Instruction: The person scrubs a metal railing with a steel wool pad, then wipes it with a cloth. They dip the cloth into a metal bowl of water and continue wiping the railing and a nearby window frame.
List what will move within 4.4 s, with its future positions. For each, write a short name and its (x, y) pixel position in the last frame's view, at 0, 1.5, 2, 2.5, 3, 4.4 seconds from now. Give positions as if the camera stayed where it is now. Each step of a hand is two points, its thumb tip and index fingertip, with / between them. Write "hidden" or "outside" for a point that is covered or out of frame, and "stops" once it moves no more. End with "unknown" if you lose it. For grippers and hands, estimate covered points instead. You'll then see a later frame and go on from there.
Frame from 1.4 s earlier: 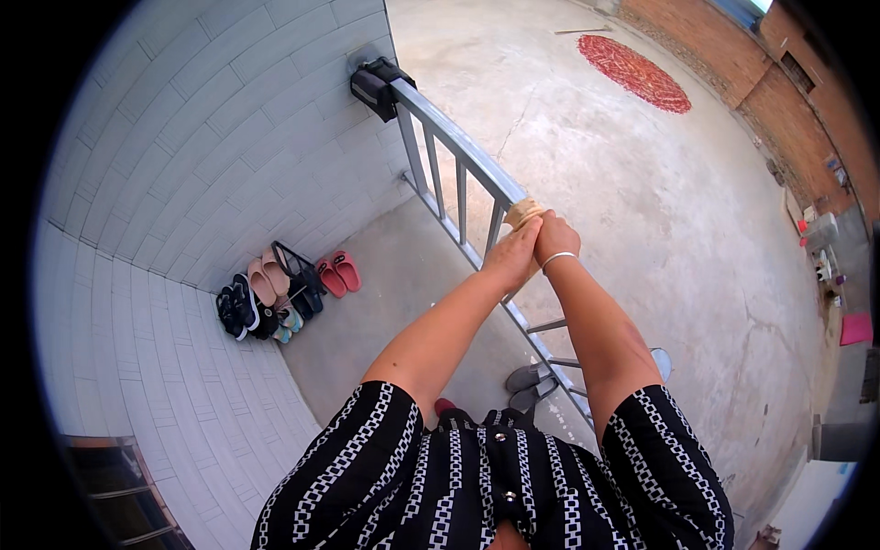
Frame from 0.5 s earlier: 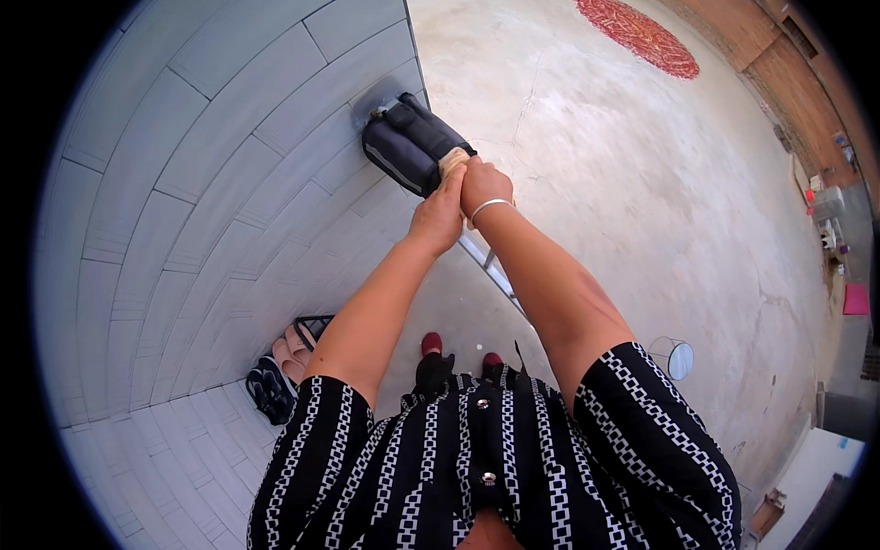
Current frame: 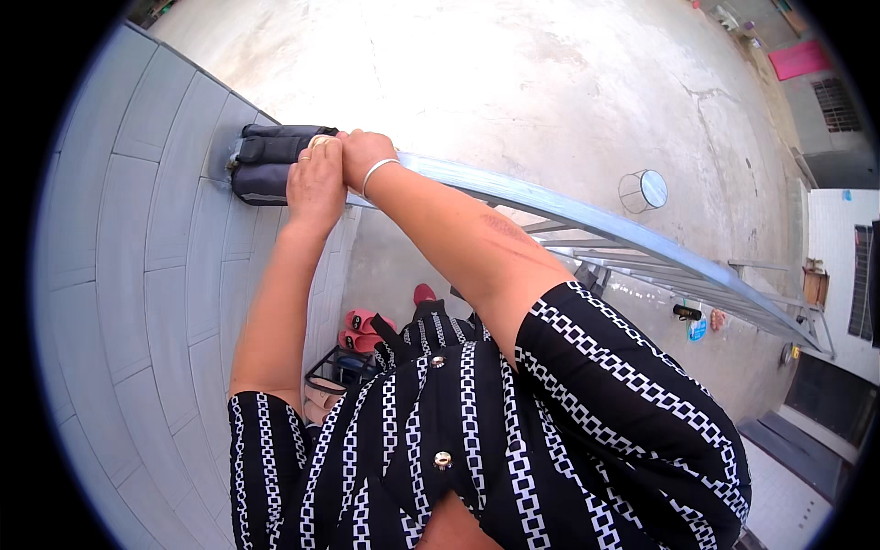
peach-colored cloth: (322, 142) (778, 307) (792, 317) (805, 331) (813, 338) (817, 349)
left hand: (342, 168)/(337, 145) (762, 311)/(777, 295) (782, 324)/(794, 309) (798, 336)/(805, 325) (807, 341)/(812, 333) (813, 352)/(817, 345)
right hand: (345, 160)/(347, 149) (766, 306)/(769, 299) (782, 317)/(785, 312) (798, 331)/(799, 326) (807, 338)/(808, 334) (812, 349)/(814, 345)

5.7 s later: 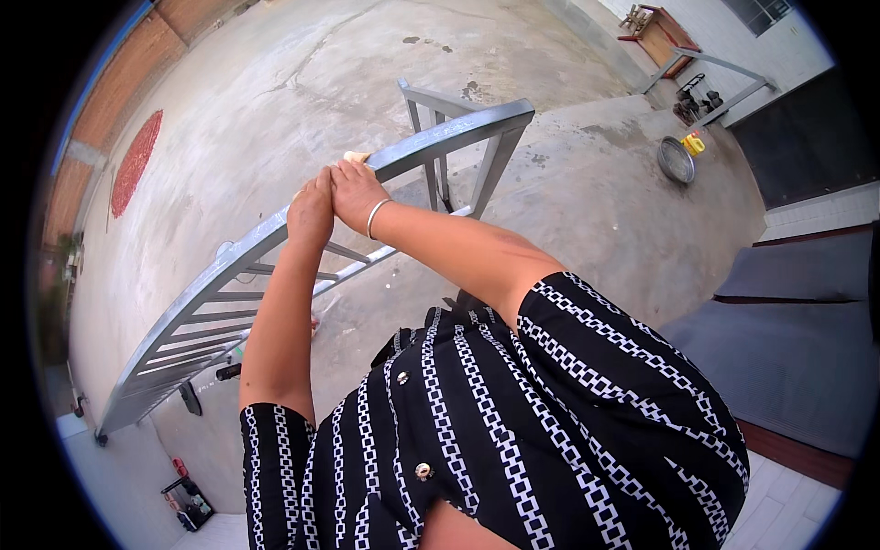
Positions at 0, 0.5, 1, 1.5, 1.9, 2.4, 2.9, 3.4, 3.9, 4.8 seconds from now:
peach-colored cloth: (355, 159) (322, 393) (302, 510) outside outside outside outside outside outside outside
left hand: (328, 192)/(327, 168) (291, 387)/(295, 379) (301, 532)/(297, 516) outside outside outside outside outside outside outside
right hand: (336, 197)/(331, 172) (298, 370)/(305, 375) (277, 503)/(287, 509) outside outside outside outside outside outside outside

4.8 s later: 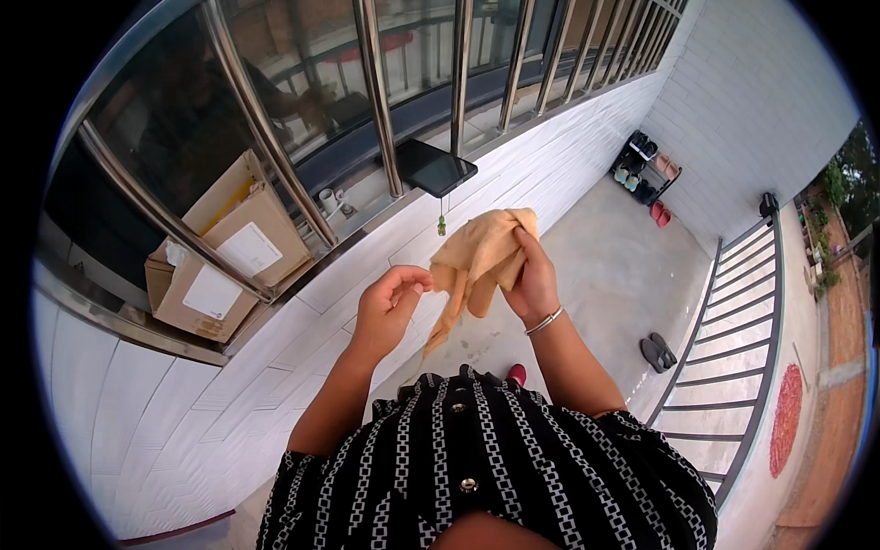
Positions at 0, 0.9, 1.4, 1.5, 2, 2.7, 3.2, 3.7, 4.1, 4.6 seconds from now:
peach-colored cloth: (480, 256) (560, 113) (603, 113) (607, 114) (607, 93) (668, 1) (664, 0) (668, 5) (670, 8) (697, 4)
left hand: (416, 287)/(425, 277) (557, 193)/(561, 191) (592, 157)/(595, 157) (593, 152)/(596, 151) (618, 141)/(618, 141) (600, 141)/(598, 139) (584, 172)/(580, 170) (614, 166)/(610, 166) (604, 167)/(598, 167) (605, 189)/(595, 191)
right hand: (519, 230)/(497, 218) (561, 134)/(556, 109) (603, 117)/(605, 102) (611, 110)/(610, 104) (609, 109)/(606, 94) (652, 2)/outside (654, 7)/outside (665, 9)/(668, 4) (672, 6)/(674, 4) (696, 3)/(699, 0)

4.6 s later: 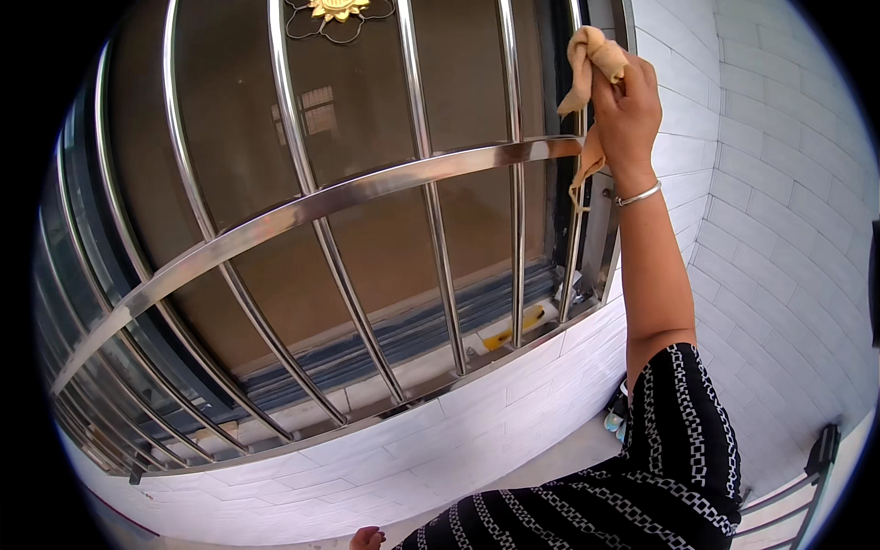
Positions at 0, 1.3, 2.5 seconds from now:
peach-colored cloth: (594, 76) (634, 153) (188, 275)
left hand: (379, 533)/(377, 527) (578, 150)/(604, 116) (174, 305)/(155, 261)
right hand: (588, 70)/(595, 55) (590, 127)/(587, 131) (180, 278)/(172, 252)

